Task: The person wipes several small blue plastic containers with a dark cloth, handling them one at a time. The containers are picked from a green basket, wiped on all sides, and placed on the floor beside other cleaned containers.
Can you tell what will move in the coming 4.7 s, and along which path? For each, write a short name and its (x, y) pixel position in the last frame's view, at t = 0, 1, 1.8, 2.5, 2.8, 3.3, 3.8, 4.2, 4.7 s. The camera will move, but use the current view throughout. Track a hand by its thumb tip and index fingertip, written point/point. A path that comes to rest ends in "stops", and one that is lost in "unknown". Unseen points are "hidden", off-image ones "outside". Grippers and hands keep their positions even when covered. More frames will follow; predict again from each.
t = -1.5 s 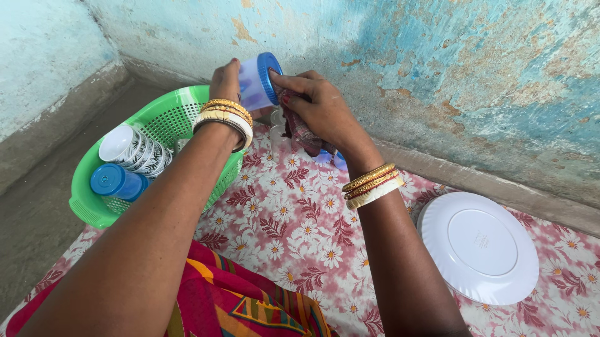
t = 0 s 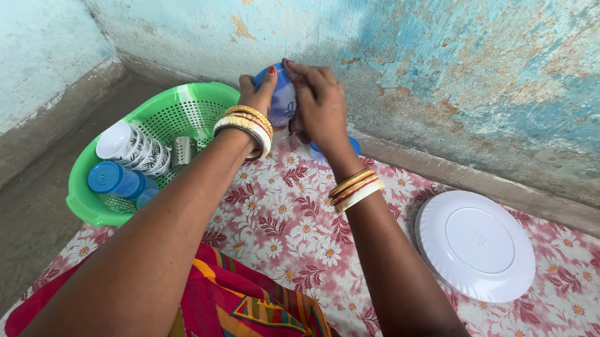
small blue lidded plastic container: (277, 94) (264, 88) (283, 93) (296, 94) (277, 91) (293, 94) (283, 87) (287, 83) (268, 75)
dark maroon cloth: (296, 126) (295, 71) (304, 71) (309, 138) (312, 71) (306, 139) (291, 128) (288, 143) (286, 108)
left hand: (273, 66)/(264, 82) (264, 64)/(286, 79) (281, 73)/(268, 97) (274, 70)/(271, 94) (276, 70)/(290, 81) (274, 59)/(296, 80) (257, 51)/(268, 82) (278, 54)/(283, 88) (246, 53)/(283, 76)
right hand: (296, 79)/(289, 61) (276, 94)/(277, 64) (301, 94)/(306, 67) (324, 92)/(312, 78) (290, 98)/(295, 64) (319, 95)/(304, 97) (306, 98)/(315, 69) (308, 103)/(293, 99) (284, 113)/(296, 91)

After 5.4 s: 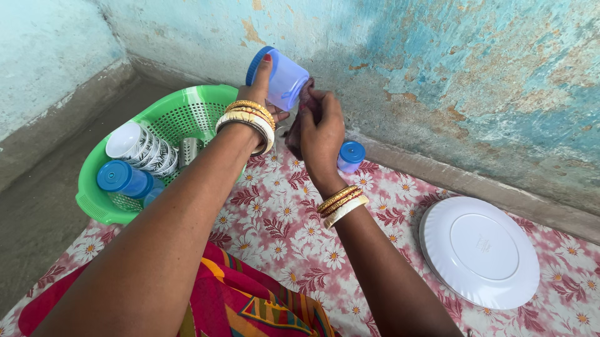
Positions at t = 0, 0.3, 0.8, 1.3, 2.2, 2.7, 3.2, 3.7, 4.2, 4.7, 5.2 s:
small blue lidded plastic container: (279, 80) (262, 74) (291, 98) (295, 110) (306, 124) (314, 148) (347, 142) (341, 138) stops
dark maroon cloth: (301, 120) (285, 127) (312, 92) (319, 106) (320, 224) (320, 224) (320, 224) (320, 224) (320, 224) (308, 215) (307, 205)
left hand: (266, 57)/(273, 81) (254, 51)/(243, 72) (297, 77)/(280, 90) (279, 93)/(272, 104) (322, 118)/(298, 115) (313, 138)/(296, 134) (310, 200)/(302, 184) (309, 202)/(301, 184) (299, 189)/(293, 170) (246, 141)/(243, 124) (162, 169)/(153, 161)
right hand: (306, 108)/(313, 94) (283, 110)/(285, 95) (316, 94)/(320, 77) (314, 115)/(328, 97) (316, 172)/(319, 163) (316, 147)/(323, 135) (333, 150)/(361, 135) (329, 146)/(356, 128) (322, 178)/(344, 166) (302, 217)/(302, 206) (304, 222)/(301, 201)

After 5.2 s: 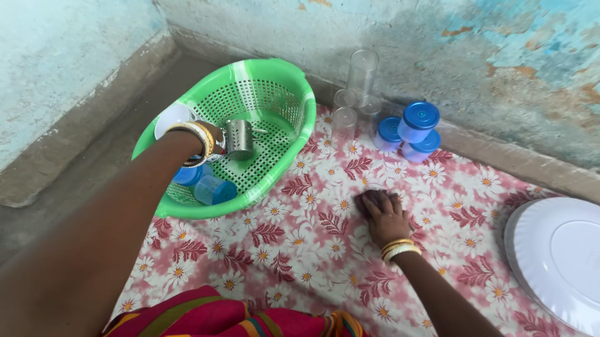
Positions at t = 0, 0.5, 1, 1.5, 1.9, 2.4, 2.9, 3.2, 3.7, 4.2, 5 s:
dark maroon cloth: (374, 203) (371, 204) (371, 204) (405, 156) (416, 101) (405, 167) (434, 99) (394, 155) (429, 103) (392, 162) (397, 161)
small blue lidded plastic container: (216, 191) (223, 196) (219, 173) (336, 137) (374, 105) (408, 123) (388, 109) (408, 114) (381, 105) (418, 116) (415, 114)
left hand: (222, 155)/(212, 147) (214, 198)/(236, 192) (219, 166)/(230, 142) (332, 136)/(310, 101) (369, 81)/(363, 101) (374, 91)/(342, 75) (367, 75)/(370, 88) (366, 70)/(376, 94) (376, 82)/(364, 95) (393, 83)/(355, 89) (383, 86)/(372, 107)
right hand: (367, 219)/(365, 197) (366, 221)/(363, 196) (371, 218)/(365, 198) (417, 140)/(414, 124) (357, 129)/(379, 89) (400, 127)/(393, 96) (370, 129)/(399, 87) (404, 102)/(399, 80) (378, 129)/(397, 90) (410, 109)/(414, 85) (423, 106)/(410, 92)

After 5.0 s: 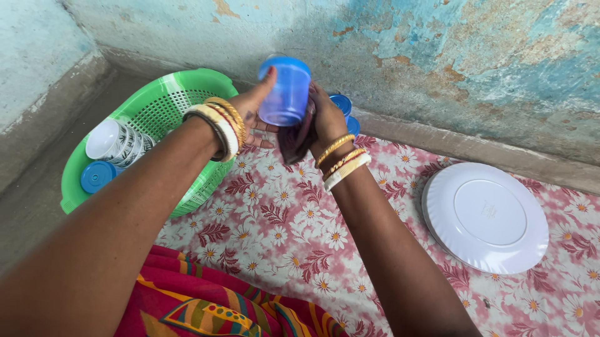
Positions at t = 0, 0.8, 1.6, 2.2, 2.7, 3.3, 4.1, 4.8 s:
dark maroon cloth: (295, 139) (289, 132) (288, 130) (296, 54) (295, 113) (297, 52) (293, 88) (293, 132)
small blue lidded plastic container: (284, 92) (278, 83) (275, 82) (267, 81) (280, 80) (269, 76) (276, 75) (285, 80)
left hand: (270, 74)/(277, 97) (269, 60)/(273, 70) (266, 54)/(286, 72) (269, 57)/(264, 76) (270, 58)/(287, 78) (276, 58)/(263, 72) (253, 53)/(280, 73) (278, 61)/(277, 71)
right hand: (315, 90)/(306, 80) (305, 84)/(304, 68) (306, 88)/(306, 65) (281, 88)/(294, 44) (310, 79)/(315, 54) (285, 89)/(291, 50) (284, 92)/(317, 51) (311, 81)/(320, 66)

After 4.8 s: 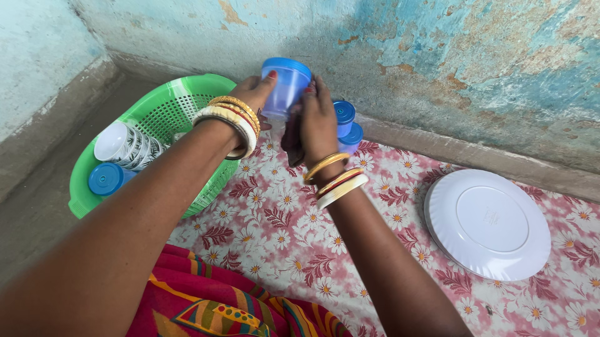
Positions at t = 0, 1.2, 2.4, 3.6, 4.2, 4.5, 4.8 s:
dark maroon cloth: (292, 139) (310, 99) (296, 112) (300, 112) (309, 124) (343, 102) (339, 128)
small blue lidded plastic container: (284, 88) (275, 91) (259, 79) (268, 98) (282, 107) (316, 92) (315, 108)
left hand: (276, 69)/(276, 79) (286, 90)/(265, 64) (235, 51)/(241, 59) (249, 69)/(253, 76) (265, 80)/(262, 87) (294, 67)/(294, 79) (294, 84)/(298, 90)
right hand: (309, 89)/(318, 74) (313, 87)/(314, 70) (298, 109)/(296, 85) (301, 102)/(296, 81) (310, 109)/(306, 93) (345, 100)/(345, 79) (342, 127)/(342, 105)

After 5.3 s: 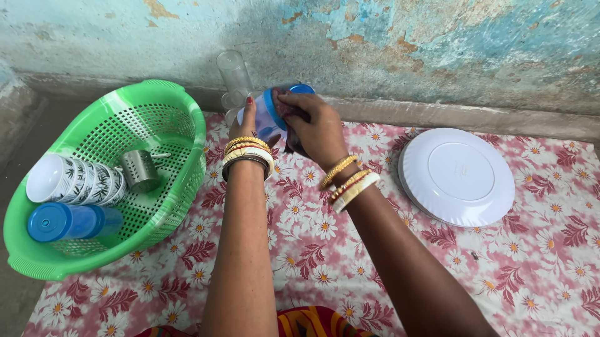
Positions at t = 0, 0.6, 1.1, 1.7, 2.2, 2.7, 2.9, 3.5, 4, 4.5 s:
dark maroon cloth: (292, 117) (297, 119) (300, 112) (310, 124) (309, 123) (308, 130) (294, 133) (306, 125) stops
small blue lidded plastic container: (265, 114) (272, 125) (277, 118) (280, 120) (278, 119) (274, 118) (265, 121) (277, 121) stops
left hand: (250, 99)/(251, 105) (254, 107)/(265, 110) (255, 102)/(270, 101) (258, 105)/(269, 103) (255, 104)/(270, 103) (253, 106)/(261, 106) (251, 104)/(259, 103) (258, 106)/(260, 101) stops
right hand: (292, 120)/(286, 100) (296, 120)/(290, 103) (300, 118)/(291, 97) (310, 121)/(302, 105) (307, 121)/(300, 104) (303, 126)/(296, 112) (294, 131)/(285, 114) (302, 120)/(294, 103) stops

